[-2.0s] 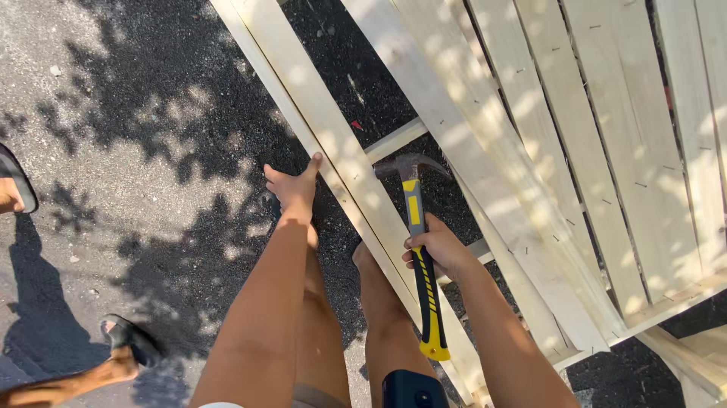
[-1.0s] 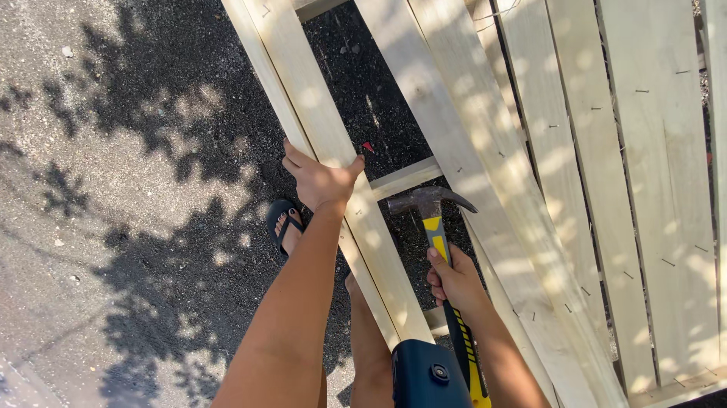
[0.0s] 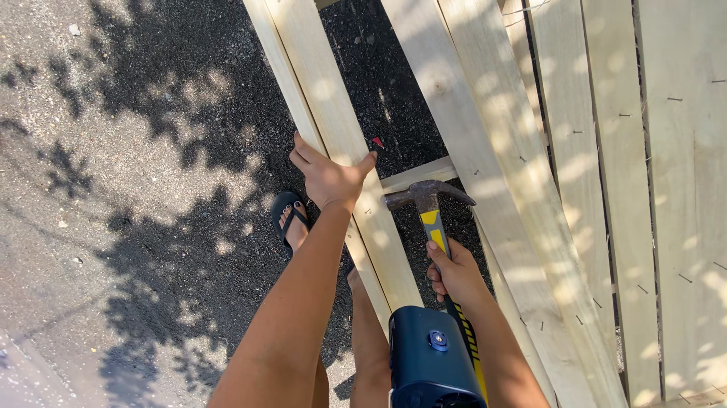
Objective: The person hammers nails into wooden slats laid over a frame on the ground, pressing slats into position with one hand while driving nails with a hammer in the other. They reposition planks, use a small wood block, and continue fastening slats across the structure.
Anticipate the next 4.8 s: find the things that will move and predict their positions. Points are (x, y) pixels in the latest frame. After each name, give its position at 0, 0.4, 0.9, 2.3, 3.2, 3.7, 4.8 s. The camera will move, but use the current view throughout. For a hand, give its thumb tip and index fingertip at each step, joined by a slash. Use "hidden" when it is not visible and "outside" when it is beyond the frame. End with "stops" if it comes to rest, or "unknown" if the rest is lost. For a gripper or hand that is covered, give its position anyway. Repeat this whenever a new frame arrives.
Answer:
yellow and black claw hammer: (446, 280) (409, 316) (379, 296) (373, 289) (362, 293) (351, 288) (558, 259)
plain pale wooden slat: (333, 113) (284, 137) (248, 115) (254, 114) (254, 121) (259, 122) (262, 108)
left hand: (373, 156)/(293, 131) (317, 231)/(339, 202) (275, 198)/(296, 180) (276, 199)/(296, 184) (275, 201)/(291, 187) (271, 202)/(294, 185) (259, 230)/(245, 216)
right hand: (430, 243)/(430, 256) (400, 289)/(397, 299) (361, 269)/(359, 278) (351, 254)/(356, 267) (342, 257)/(349, 271) (334, 264)/(340, 274) (541, 228)/(572, 237)

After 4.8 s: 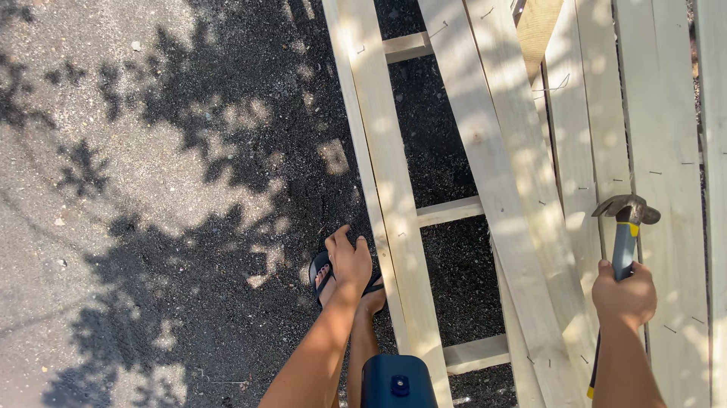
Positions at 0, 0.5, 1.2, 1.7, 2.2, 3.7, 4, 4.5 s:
yellow and black claw hammer: (617, 283) (616, 300) stops
pale wooden slat with a knot: (480, 136) (480, 136) (484, 126) (431, 108) (446, 146) (421, 158) (417, 168) (419, 189)
left hand: (361, 235)/(344, 222) (386, 203)/(360, 177) (430, 225)/(424, 201) (427, 160)/(420, 161) (434, 159)/(431, 168) (415, 156)/(407, 172) (409, 171)/(403, 166) (413, 236)/(431, 205)
right hand: (602, 258)/(626, 267) (575, 241)/(602, 234) (489, 242)/(528, 209) (443, 263)/(480, 236) (447, 246)/(483, 233) (421, 242)/(454, 226) (414, 242)/(450, 227) (426, 305)/(447, 310)

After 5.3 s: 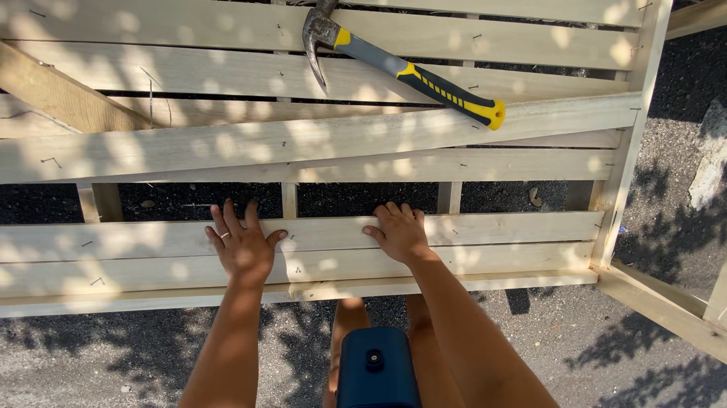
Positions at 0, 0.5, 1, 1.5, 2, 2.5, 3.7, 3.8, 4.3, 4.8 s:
yellow and black claw hammer: (404, 70) (404, 70) (404, 70) (402, 19) (368, 51) (371, 180) (368, 173) (370, 180) (367, 214) (373, 104)
pale wooden slat with a knot: (236, 236) (217, 228) (187, 213) (187, 213) (187, 213) (197, 204) (203, 203) (203, 203) (198, 203) (192, 202)
left hand: (286, 232)/(246, 201) (291, 225)/(227, 233) (247, 236)/(206, 242) (235, 227)/(209, 268) (227, 227)/(204, 267) (251, 187)/(217, 177) (241, 185)/(207, 169) (240, 185)/(206, 168) (232, 183)/(187, 172) (246, 232)/(207, 253)
right hand: (361, 226)/(375, 213) (361, 212)/(374, 206) (368, 142)/(366, 133) (383, 49)/(417, 27) (337, 53)/(352, 57) (339, 178)/(341, 182) (330, 170)/(340, 178) (333, 182)/(342, 181) (342, 229)/(346, 208) (340, 121)/(350, 97)

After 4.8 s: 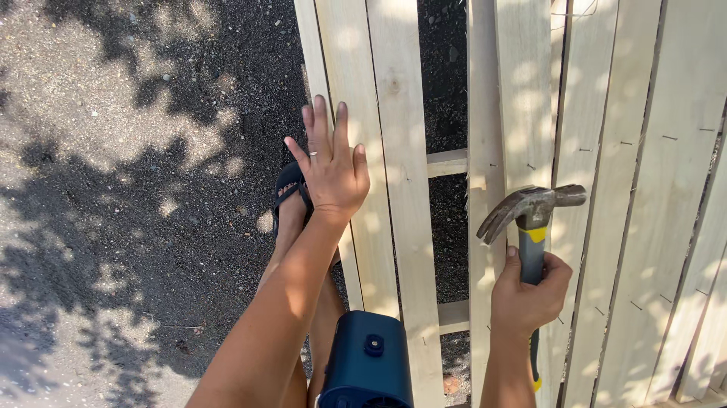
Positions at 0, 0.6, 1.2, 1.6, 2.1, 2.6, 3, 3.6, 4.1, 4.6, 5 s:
yellow and black claw hammer: (532, 278) (558, 256) (558, 256) (552, 250) (506, 292) (417, 274) (418, 264) (572, 238) (542, 256) stops
pale wooden slat with a knot: (399, 87) (398, 88) (403, 86) (403, 86) (403, 86) (403, 86) (403, 86) (403, 86) (404, 88) (429, 83) (407, 109)
plain pale wooden slat: (354, 91) (354, 91) (354, 91) (354, 91) (354, 91) (354, 91) (354, 91) (354, 91) (354, 91) (354, 91) (350, 76)
left hand: (361, 149)/(334, 108) (386, 166)/(396, 137) (385, 167)/(399, 138) (385, 167)/(398, 137) (365, 122)/(283, 72) (385, 138)/(307, 54) (382, 134)/(309, 55) (380, 135)/(308, 59) (380, 133)/(307, 57) (378, 136)/(305, 60) (359, 148)/(369, 97)
right hand: (512, 249)/(541, 258) (409, 197)/(415, 204) (547, 241)/(576, 237) (537, 229)/(556, 233) (509, 277)/(503, 264) (406, 253)/(403, 260) (403, 244)/(400, 250) (557, 216)/(584, 216) (391, 216)/(433, 200) (392, 225)/(443, 204) (330, 198)/(387, 182)

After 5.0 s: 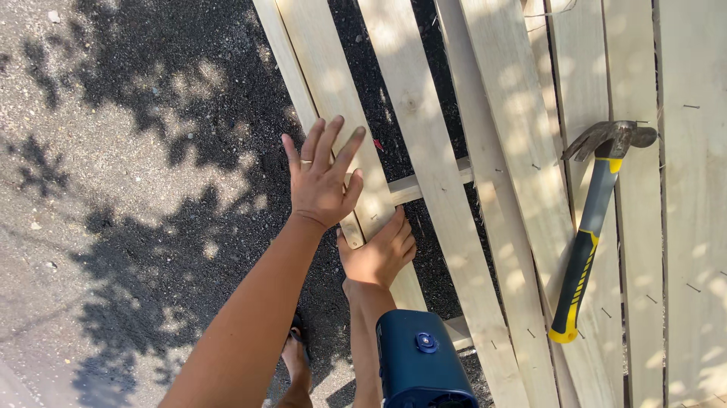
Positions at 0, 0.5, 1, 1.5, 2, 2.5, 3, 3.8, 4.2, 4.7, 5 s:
yellow and black claw hammer: (588, 230) (588, 230) (588, 230) (588, 230) (588, 230) (588, 230) (588, 230) (588, 230) (588, 230) (588, 230) (565, 249)
plain pale wooden slat: (338, 111) (342, 136) (329, 139) (330, 150) (325, 149) (326, 148) (325, 148) (328, 152) (325, 153) (330, 152) (332, 150)
left hand: (361, 174)/(359, 127) (352, 218)/(383, 189) (352, 219)/(379, 200) (352, 224)/(374, 210) (344, 221)/(370, 211) (346, 225)/(377, 207) (360, 212)/(368, 200) (359, 214)/(364, 205) (359, 214)/(364, 204) (362, 214)/(368, 202) (364, 212)/(371, 198)
right hand: (344, 224)/(396, 199) (338, 243)/(395, 216) (327, 240)/(386, 227) (328, 244)/(381, 232) (326, 249)/(380, 235) (324, 248)/(382, 234) (316, 249)/(381, 234) (352, 235)/(353, 252) (356, 235)/(351, 247) (520, 274)/(543, 286) (553, 241)/(572, 254)

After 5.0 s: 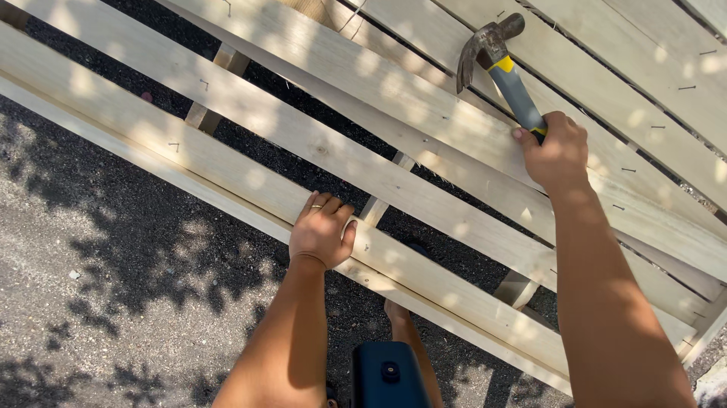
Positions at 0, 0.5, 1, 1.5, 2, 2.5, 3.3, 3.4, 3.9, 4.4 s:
yellow and black claw hammer: (534, 122) (521, 241) (415, 200) (414, 191) (479, 261) (478, 268) (479, 272) (467, 270) (487, 329) (474, 353)
plain pale wooden slat: (286, 199) (286, 196) (274, 176) (274, 170) (280, 180) (289, 199) stops
small metal nail: (368, 247) (368, 247) hidden hidden hidden (370, 234) (350, 236) (354, 240) stops
left hand: (351, 224)/(349, 210) (341, 216)/(341, 184) (342, 201)/(340, 169) (342, 189)/(341, 170) (350, 218)/(361, 195) (368, 234)/(374, 228) (354, 237)/(352, 235) (356, 241)/(353, 238) (357, 242)/(355, 242) (356, 238)/(352, 236)
right hand: (516, 125)/(542, 121) (535, 254)/(536, 236) (406, 245)/(409, 238) (400, 221)/(402, 216) (455, 266)/(455, 255) (452, 279)/(445, 278) (487, 269)/(449, 268) (483, 252)/(449, 268) (458, 308)/(459, 301) (444, 320)/(449, 323)

